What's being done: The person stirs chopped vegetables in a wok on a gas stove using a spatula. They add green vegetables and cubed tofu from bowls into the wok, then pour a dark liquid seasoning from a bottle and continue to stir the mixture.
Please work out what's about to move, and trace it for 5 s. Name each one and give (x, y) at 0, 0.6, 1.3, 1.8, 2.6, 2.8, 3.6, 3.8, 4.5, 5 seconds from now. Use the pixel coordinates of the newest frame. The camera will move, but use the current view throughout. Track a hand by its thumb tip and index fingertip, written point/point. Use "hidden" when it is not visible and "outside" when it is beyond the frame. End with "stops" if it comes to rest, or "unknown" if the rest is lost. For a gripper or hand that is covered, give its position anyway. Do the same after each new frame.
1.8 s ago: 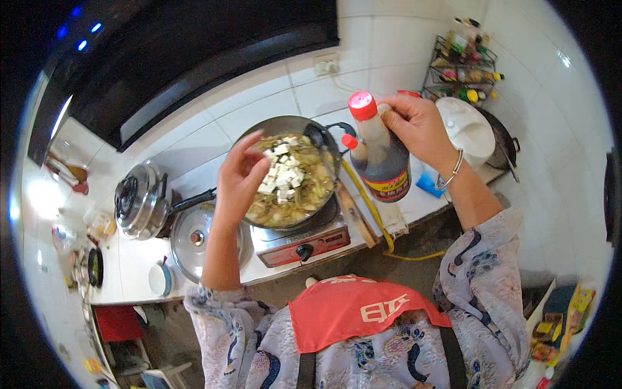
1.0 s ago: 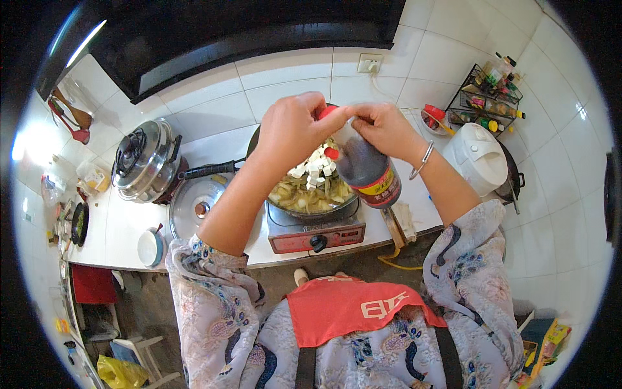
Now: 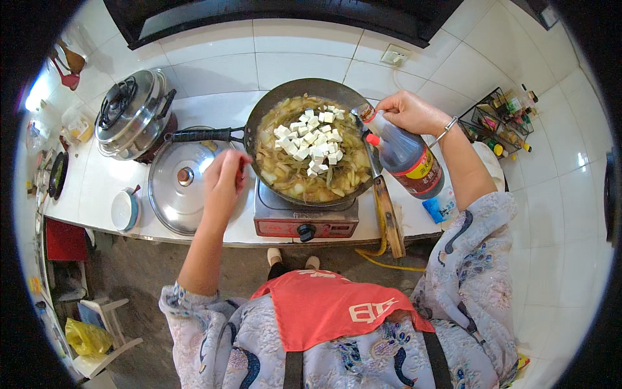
dark soy sauce bottle: (407, 158) (406, 149) (405, 148) (410, 138) (440, 211) (442, 216) (426, 207) (416, 207) (425, 212) (425, 212)
red bottle cap: (241, 165) (200, 205) (196, 203) (243, 158) (453, 169) (463, 188) (446, 193) (438, 196) (448, 206) (448, 206)
left hand: (233, 150)/(249, 163) (185, 194)/(204, 197) (182, 193)/(201, 195) (248, 164)/(249, 145) (454, 179)/(446, 166) (455, 194)/(464, 182) (419, 167)/(429, 150) (338, 152)/(342, 136) (256, 175)/(256, 159) (229, 194)/(231, 182)
right hand: (384, 119)/(376, 120) (376, 115)/(369, 117) (375, 115)/(369, 117) (403, 97)/(392, 93) (459, 179)/(453, 174) (463, 192)/(458, 187) (448, 200)/(447, 197) (438, 204)/(438, 199) (405, 224)/(409, 205) (402, 227)/(406, 203)

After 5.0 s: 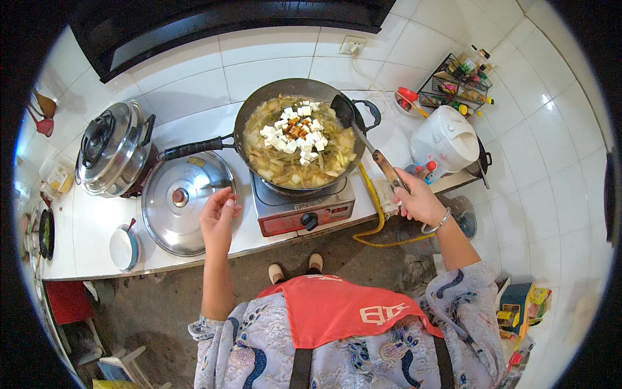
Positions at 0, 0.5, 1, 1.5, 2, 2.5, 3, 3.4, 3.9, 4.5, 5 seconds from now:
wooden-handled metal spatula: (375, 154) (360, 167) (358, 165) (349, 168) (370, 169) (363, 166) (363, 172) (352, 164) (350, 161) (368, 186) (352, 167)
left hand: (230, 201)/(229, 189) (232, 193)/(232, 180) (237, 200)/(237, 188) (236, 206)/(235, 195) (245, 200)/(245, 189) (238, 201)/(239, 190) (235, 204)/(234, 192) (243, 209)/(244, 197) (241, 211)/(241, 201) (244, 209)/(245, 198) (239, 216)/(241, 205)
right hand: (397, 190)/(394, 170) (374, 204)/(371, 189) (381, 212)/(374, 195) (373, 217)/(373, 188) (389, 210)/(388, 187) (384, 201)/(380, 180) (376, 212)/(377, 192) (372, 210)/(371, 184) (375, 208)/(374, 181) (410, 229)/(398, 206) (392, 210)/(380, 186)

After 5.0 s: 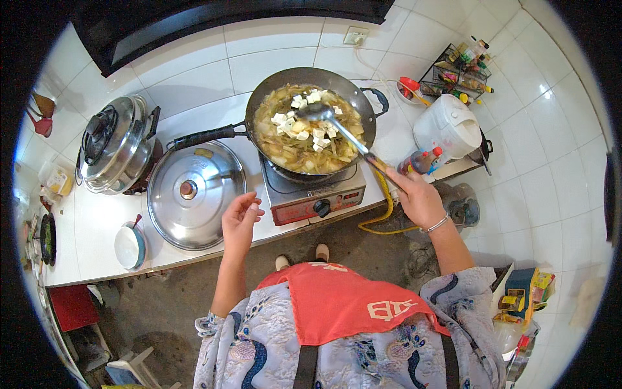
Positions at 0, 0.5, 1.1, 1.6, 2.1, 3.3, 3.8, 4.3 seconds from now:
wooden-handled metal spatula: (365, 153) (425, 157) (412, 125) (395, 120) (387, 160) (416, 144) (433, 160) (424, 156)
large steel wok lid: (195, 193) (195, 193) (195, 193) (195, 193) (196, 192) (300, 129) (312, 117) (314, 117)
left hand: (254, 205)/(255, 194) (248, 209)/(247, 199) (233, 218)/(229, 208) (221, 203)/(207, 195) (192, 186)/(186, 183) (285, 112)/(269, 108) (309, 100)/(301, 101) (321, 102)/(305, 90)
right hand: (405, 195)/(393, 171) (484, 190)/(464, 170) (470, 156)/(452, 133) (422, 173)/(412, 175) (407, 203)/(395, 214) (424, 184)/(417, 198) (440, 197)/(429, 208) (435, 195)/(425, 209)

